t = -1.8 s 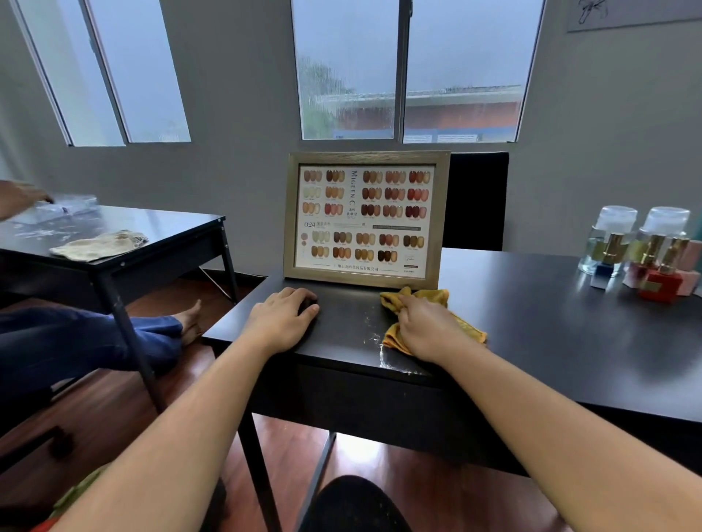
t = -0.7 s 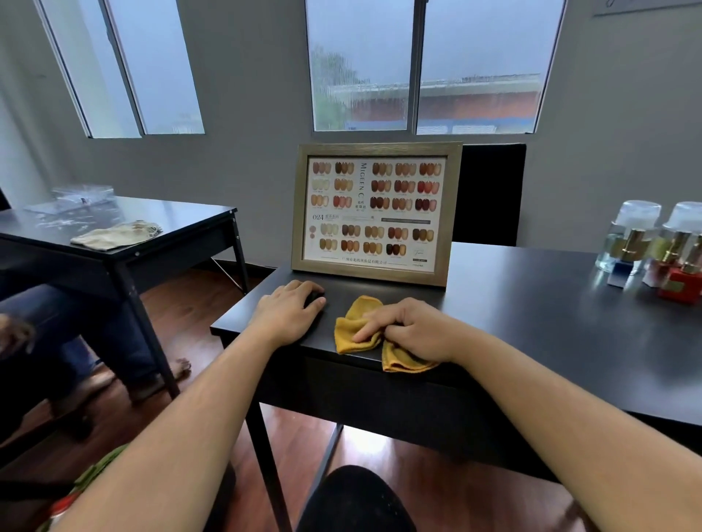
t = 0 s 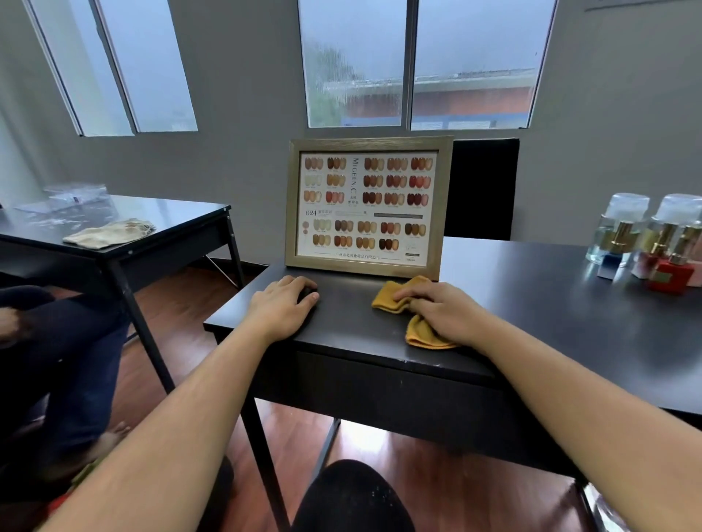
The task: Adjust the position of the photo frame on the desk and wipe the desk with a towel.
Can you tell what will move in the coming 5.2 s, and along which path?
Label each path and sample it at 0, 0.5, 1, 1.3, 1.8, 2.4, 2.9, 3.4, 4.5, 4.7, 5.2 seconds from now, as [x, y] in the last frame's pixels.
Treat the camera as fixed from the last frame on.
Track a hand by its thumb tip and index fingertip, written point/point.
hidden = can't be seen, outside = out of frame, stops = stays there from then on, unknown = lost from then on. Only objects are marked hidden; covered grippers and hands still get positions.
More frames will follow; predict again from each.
yellow towel: [417, 313] [447, 324] [423, 331] [433, 318] [404, 320] [331, 307] [422, 314] [555, 326] [509, 316] [541, 330] [611, 344]
left hand: [314, 290]/[314, 285] [315, 288]/[314, 284] [315, 289]/[316, 284] [310, 286]/[315, 283] [275, 290]/[283, 282] [259, 291]/[279, 280] [283, 287]/[296, 280] [398, 292]/[400, 285] [394, 297]/[403, 284] [395, 296]/[404, 283] [383, 297]/[405, 289]
right hand: [409, 298]/[387, 301] [410, 332]/[396, 307] [383, 340]/[378, 305] [381, 314]/[401, 287] [368, 328]/[363, 296] [299, 316]/[293, 291] [396, 320]/[378, 296] [506, 316]/[511, 292] [473, 314]/[463, 288] [512, 330]/[486, 304] [554, 325]/[565, 302]

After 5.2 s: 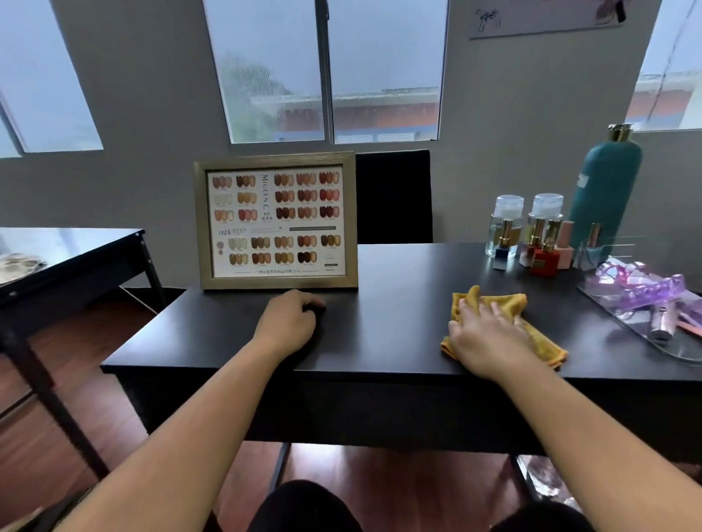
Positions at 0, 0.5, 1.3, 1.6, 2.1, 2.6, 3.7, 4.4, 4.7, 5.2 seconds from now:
yellow towel: [499, 327] [348, 337] [481, 305] [429, 319] [503, 298] [505, 312] [366, 339] [351, 349] [291, 341] [225, 319]
left hand: [301, 311]/[324, 300] [210, 325]/[233, 310] [289, 314]/[300, 299] [340, 308]/[341, 296] [383, 306]/[377, 290] [380, 307]/[374, 289] [298, 318]/[310, 301] [286, 337]/[276, 337] [220, 318]/[215, 318] [172, 274]/[168, 260]
right hand: [453, 317]/[463, 295] [277, 340]/[294, 309] [443, 301]/[437, 283] [395, 317]/[382, 296] [469, 290]/[463, 272] [468, 300]/[464, 281] [321, 345]/[310, 318] [322, 332]/[320, 320] [270, 311]/[273, 299] [230, 283]/[230, 279]

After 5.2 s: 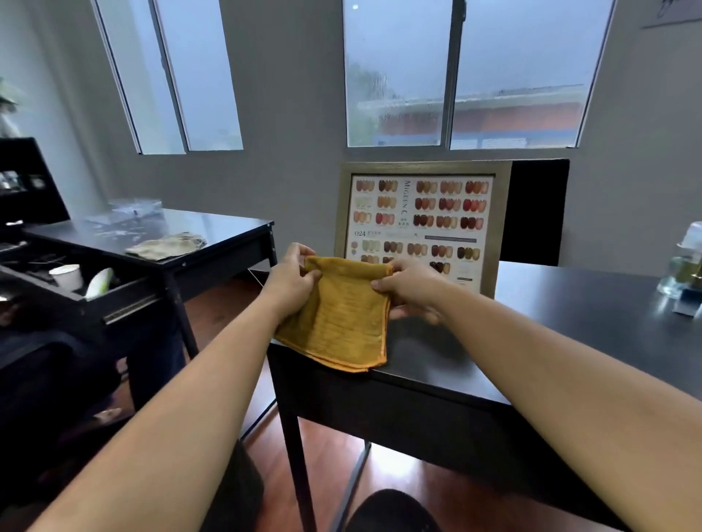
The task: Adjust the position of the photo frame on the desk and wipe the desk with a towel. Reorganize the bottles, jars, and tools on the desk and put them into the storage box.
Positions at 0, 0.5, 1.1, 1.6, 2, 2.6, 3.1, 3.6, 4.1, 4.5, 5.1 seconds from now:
yellow towel: [338, 313] [352, 332] [352, 323] [318, 320] [318, 320] hidden hidden hidden hidden hidden hidden
clear pump bottle with bluish liquid: [684, 261] [684, 261] [684, 261] [684, 261] [684, 261] [684, 261] [684, 261] [684, 261] [684, 261] outside outside
left hand: [320, 267]/[317, 254] [342, 317]/[332, 298] [341, 309]/[329, 289] [539, 284]/[526, 257] outside outside outside outside outside outside outside
right hand: [372, 284]/[372, 280] [356, 322]/[363, 304] [359, 322]/[366, 297] [578, 301]/[571, 292] outside outside outside outside outside outside outside

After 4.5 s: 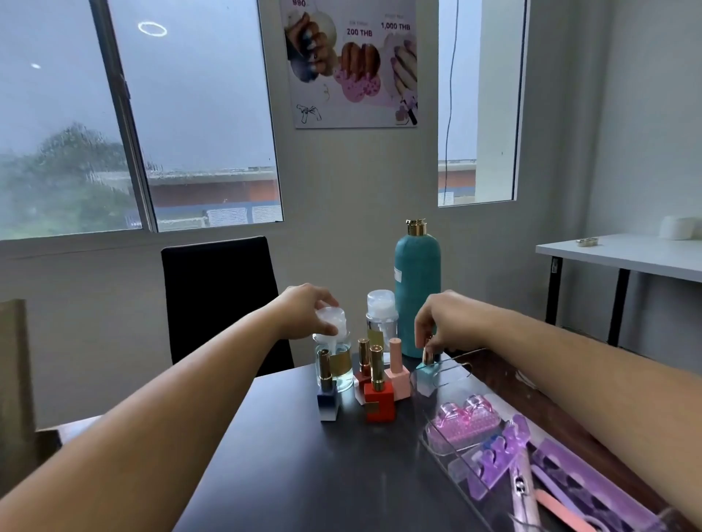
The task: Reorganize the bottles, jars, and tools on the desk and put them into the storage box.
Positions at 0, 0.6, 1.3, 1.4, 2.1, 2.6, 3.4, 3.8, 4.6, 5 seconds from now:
clear pump bottle with bluish liquid: [333, 348] [351, 335] stops
light teal nail polish: [427, 373] [440, 351] stops
peach pink nail polish: [397, 376] [397, 376] [397, 376] [397, 376] [397, 377] [409, 360] [418, 352] stops
navy nail polish: [327, 395] [327, 395] [327, 395] [327, 395] [328, 396] [342, 346] [397, 356] [401, 354] stops
left hand: [338, 331]/[337, 306] [360, 315]/[353, 295] [359, 316]/[351, 289] [358, 313]/[348, 285] [338, 370]/[328, 357] [342, 314]/[346, 310] [397, 332]/[401, 320] [400, 328]/[404, 317] [355, 331]/[360, 321] [360, 357]/[368, 342]
right hand: [425, 349]/[419, 348] [435, 331]/[434, 324] [436, 325]/[433, 320] [433, 326]/[433, 318] [392, 351]/[383, 339] [407, 329]/[401, 326] [418, 319]/[412, 316] [421, 317]/[415, 314] [381, 329]/[379, 325] [370, 355]/[373, 349]

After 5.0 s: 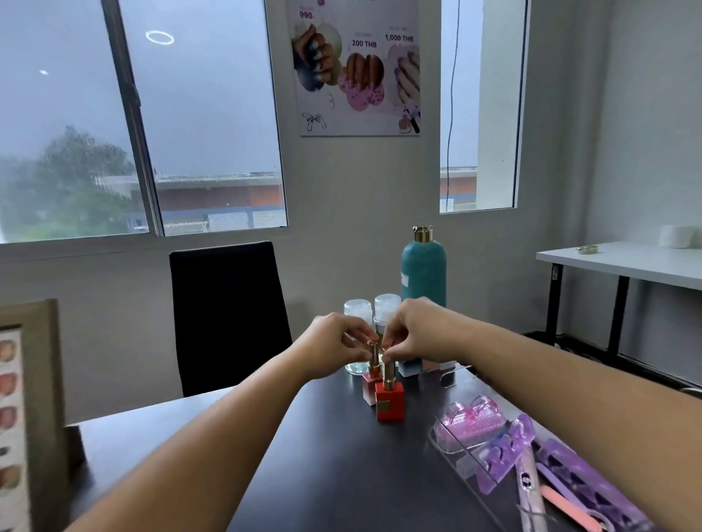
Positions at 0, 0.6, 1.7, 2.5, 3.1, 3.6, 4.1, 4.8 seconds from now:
red nail polish: [389, 395] [393, 368] [391, 361] stops
dusty rose nail polish: [372, 382] [371, 372] stops
clear plastic storage box: [521, 450] [521, 450] [521, 450] [521, 450] [521, 450] [485, 478] [488, 493] [487, 493]
pink nail brush: [468, 423] [468, 423] [468, 423] [468, 423] [468, 423] [468, 423] [422, 439] [414, 430]
left hand: [369, 358]/[377, 344] [367, 342]/[370, 335] [370, 336]/[369, 329] [368, 322]/[365, 308] [480, 445]/[453, 399] [433, 495]/[415, 452] [430, 500]/[411, 453] [427, 500]/[407, 451]
right hand: [380, 356]/[383, 351] [385, 333]/[387, 329] [381, 327]/[383, 321] [391, 315]/[389, 304] [537, 398]/[542, 374] [531, 438]/[518, 423] [433, 443]/[426, 429] [411, 435]/[409, 396]

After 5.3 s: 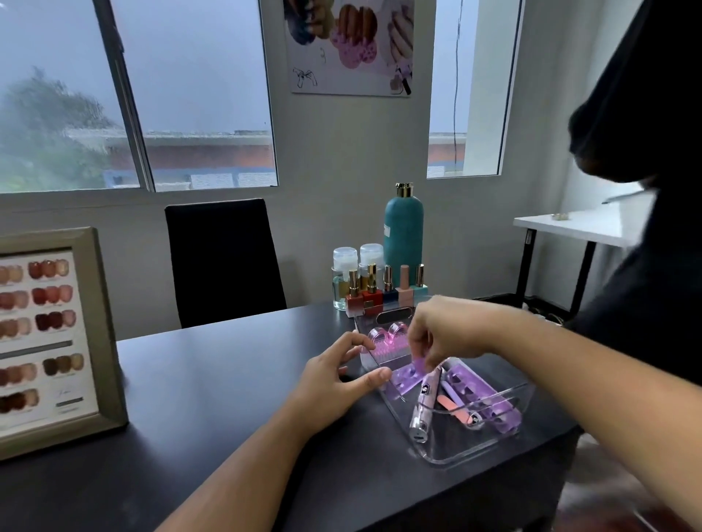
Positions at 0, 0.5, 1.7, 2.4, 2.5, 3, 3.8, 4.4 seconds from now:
purple toe separator: [410, 374] [442, 402] [441, 425] stops
purple toe separator: [484, 395] [484, 395] [484, 395] [484, 395] [484, 395] [484, 395] [484, 395] [443, 380]
small clear tube with blue cap: [414, 360] [414, 360] [414, 360] [458, 384] [465, 399] [472, 404] [483, 411] [483, 411]
right hand: [422, 369]/[417, 367] [455, 379]/[434, 378] [422, 379]/[417, 378] [460, 376]/[437, 378] [461, 357]/[440, 361] [477, 380]/[449, 361] [419, 352]/[428, 363] [413, 342]/[436, 354]

